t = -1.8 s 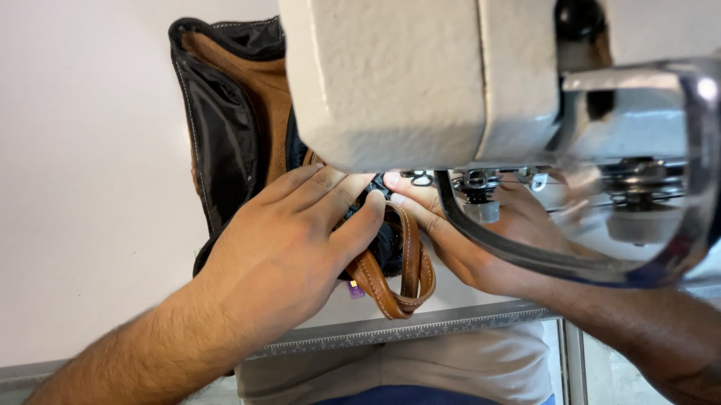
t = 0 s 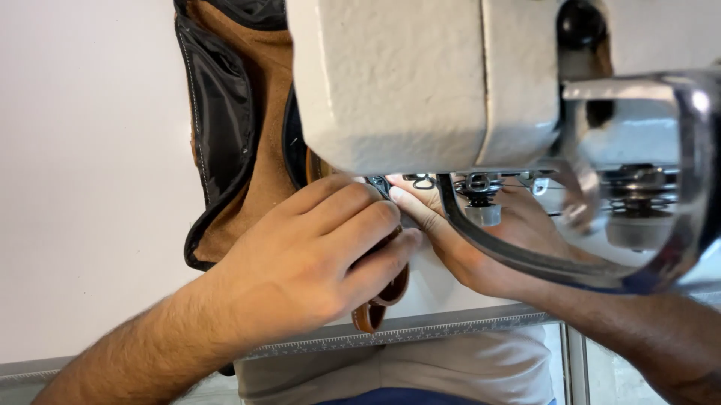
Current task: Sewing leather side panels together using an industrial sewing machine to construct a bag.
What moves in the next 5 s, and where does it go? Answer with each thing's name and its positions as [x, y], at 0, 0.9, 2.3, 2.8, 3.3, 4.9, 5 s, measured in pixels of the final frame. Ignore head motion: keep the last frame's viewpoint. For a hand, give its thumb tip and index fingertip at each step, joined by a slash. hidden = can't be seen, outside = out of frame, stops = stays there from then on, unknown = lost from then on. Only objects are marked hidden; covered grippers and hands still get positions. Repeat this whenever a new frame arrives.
black and tan leather bag: [261, 129] [261, 128] [246, 128] [229, 123] [224, 121] [220, 173] [220, 195]
left hand: [403, 243]/[410, 235] [368, 223]/[381, 224] [353, 209]/[378, 215] [337, 207]/[369, 208] [323, 203]/[369, 200] [332, 207]/[364, 209] [340, 209]/[365, 210]
right hand: [477, 171]/[396, 188] [436, 218]/[395, 188] [422, 204]/[411, 167] [452, 187]/[439, 174] [466, 173]/[435, 178] [485, 163]/[466, 167] [442, 220]/[458, 243]

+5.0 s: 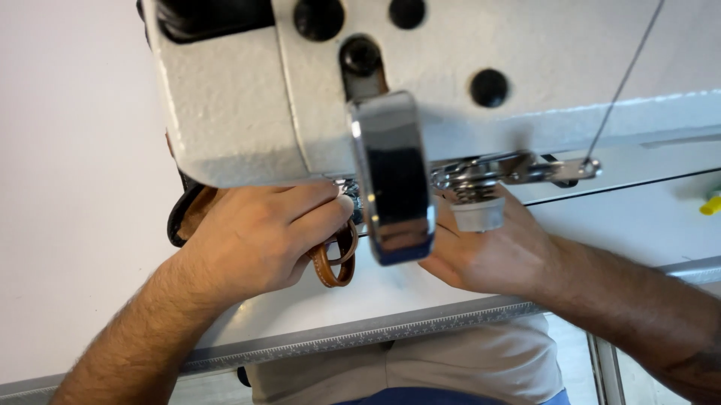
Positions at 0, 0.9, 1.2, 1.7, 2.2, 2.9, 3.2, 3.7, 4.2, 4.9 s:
black and tan leather bag: [201, 206] [205, 209] [214, 191] [212, 194] [208, 206] [218, 147] [208, 147] [204, 141] [197, 143] [208, 128]
left hand: [315, 211]/[336, 210] [298, 219]/[336, 203] [320, 232]/[353, 199] [327, 223]/[373, 201] [334, 224]/[366, 203] [319, 215]/[336, 207] [326, 211]/[338, 206] [326, 205]/[340, 201] [311, 222]/[325, 206] [323, 207]/[336, 200]
right hand: [412, 215]/[430, 236] [400, 239]/[398, 213] [403, 232]/[414, 223] [407, 233]/[387, 200] [408, 239]/[398, 213] [390, 240]/[357, 199] [393, 238]/[363, 192] [387, 241]/[363, 180] [426, 226]/[378, 216] [391, 223]/[373, 183]

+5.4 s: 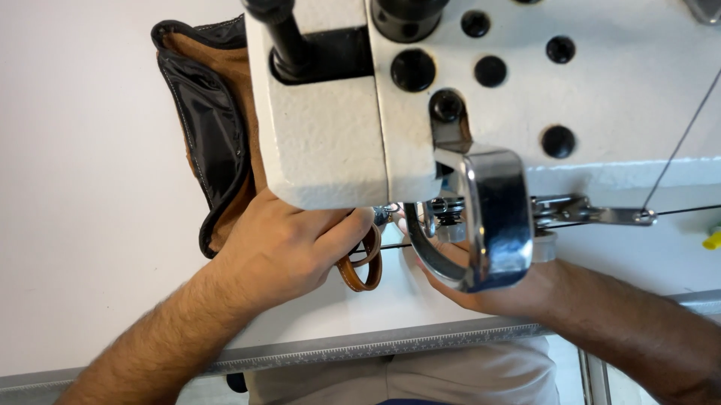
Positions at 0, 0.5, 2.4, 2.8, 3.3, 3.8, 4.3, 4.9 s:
black and tan leather bag: [231, 146] [245, 137] [240, 133] [229, 129] [233, 136] [241, 136] [231, 141] [240, 143]
left hand: [340, 211]/[356, 212] [345, 210]/[360, 206] [340, 188]/[352, 192] [340, 196]/[348, 197] [346, 198]/[350, 192] [345, 195]/[351, 190] [332, 191]/[342, 190] [348, 187]/[353, 190]
right hand: [435, 247]/[393, 242] [417, 255]/[405, 212] [453, 218]/[472, 248] [438, 233]/[401, 198] [411, 257]/[391, 204] [407, 261]/[387, 203] [415, 254]/[398, 215] [412, 245]/[395, 215]

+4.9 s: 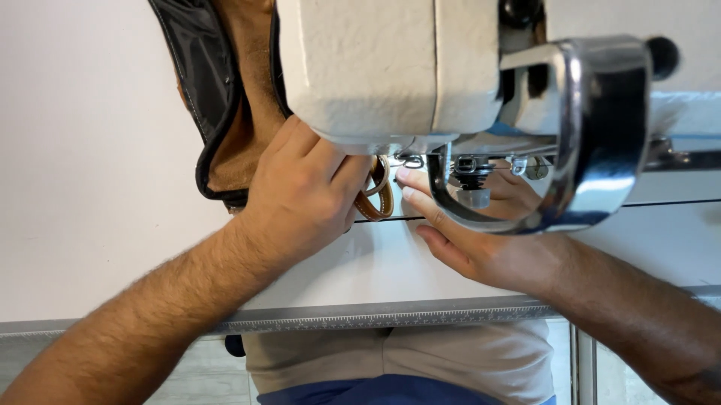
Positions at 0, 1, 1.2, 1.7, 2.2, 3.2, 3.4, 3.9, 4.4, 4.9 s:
black and tan leather bag: [242, 96] [222, 112] [224, 106] [214, 71] [214, 93] [241, 246] [229, 249] [217, 214] [231, 217] [231, 204]
left hand: [356, 153]/[361, 157] [358, 156]/[360, 159] [361, 159]/[359, 165] [345, 181]/[361, 125] [337, 129]/[330, 122] [354, 239]/[309, 167] [328, 281]/[351, 170] [387, 172]/[338, 139] [355, 155]/[333, 139] [352, 148]/[342, 134]
right hand: [419, 220]/[404, 186] [423, 222]/[415, 197] [422, 221]/[417, 196] [434, 214]/[417, 198] [423, 231]/[403, 208] [352, 311]/[376, 236] [322, 301]/[339, 224] [270, 305]/[289, 239] [396, 274]/[389, 230] [409, 236]/[400, 194]

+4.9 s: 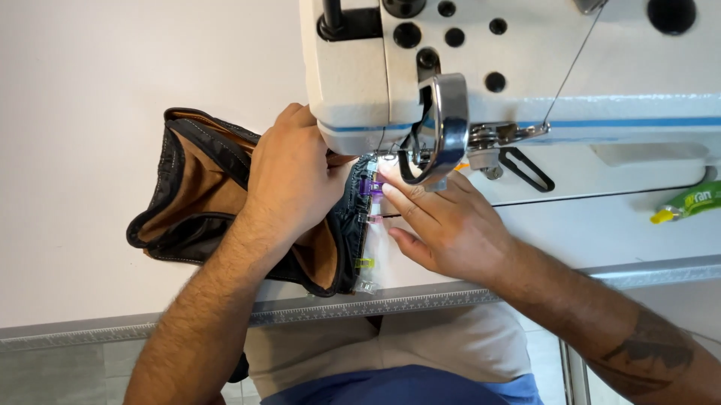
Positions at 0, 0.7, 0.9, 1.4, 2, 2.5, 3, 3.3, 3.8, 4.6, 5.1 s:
black and tan leather bag: [250, 202] [244, 203] [244, 201] [245, 201] [245, 200] [245, 199] [260, 210] [269, 219] [274, 219] [285, 208] [274, 212]
large purple sewing clip: [372, 188] [372, 188] [372, 188] [372, 188] [372, 188] [372, 188] [372, 188] [372, 188] [384, 173] [379, 169] [377, 173]
left hand: [345, 156]/[337, 146] [349, 160]/[331, 151] [344, 157]/[327, 158] [346, 158]/[327, 156] [346, 155]/[324, 152] [345, 153]/[324, 144] [349, 151]/[328, 150] [341, 158]/[324, 162] [345, 146]/[330, 157] [356, 169]/[320, 139] [359, 256]/[351, 242]
right hand: [394, 226]/[385, 191] [382, 228]/[381, 186] [393, 226]/[397, 186] [359, 252]/[368, 186] [367, 246]/[371, 183] [370, 243]/[371, 182] [378, 236]/[379, 178] [381, 243]/[381, 195] [380, 232]/[379, 195] [401, 213]/[395, 171] [392, 216]/[390, 182]

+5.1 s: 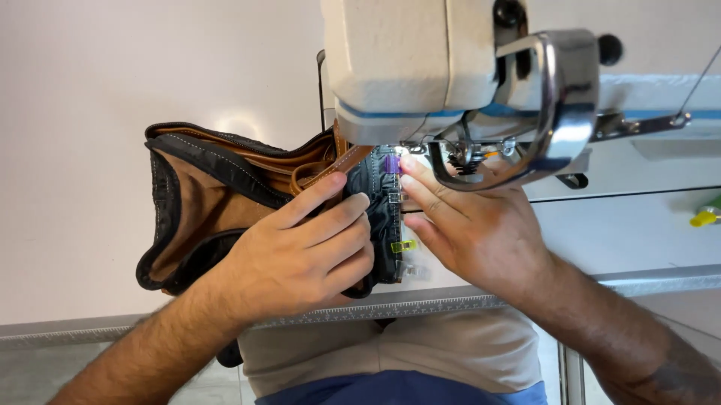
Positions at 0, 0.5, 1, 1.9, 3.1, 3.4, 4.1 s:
black and tan leather bag: [270, 208] [267, 200] [263, 195] [264, 190] [257, 186] stops
large purple sewing clip: [392, 164] [406, 161] [439, 146] stops
left hand: [370, 261]/[359, 244] [353, 256]/[351, 247] [290, 269]/[308, 245] [324, 130]/[313, 108] [376, 256]/[350, 151] [377, 253]/[347, 150] [385, 234]/[353, 143]
right hand: [406, 213]/[404, 174] [410, 222]/[413, 184] [394, 249]/[395, 194] [398, 237]/[396, 191] [395, 236]/[394, 184] [395, 232]/[392, 179] [393, 227]/[393, 177]

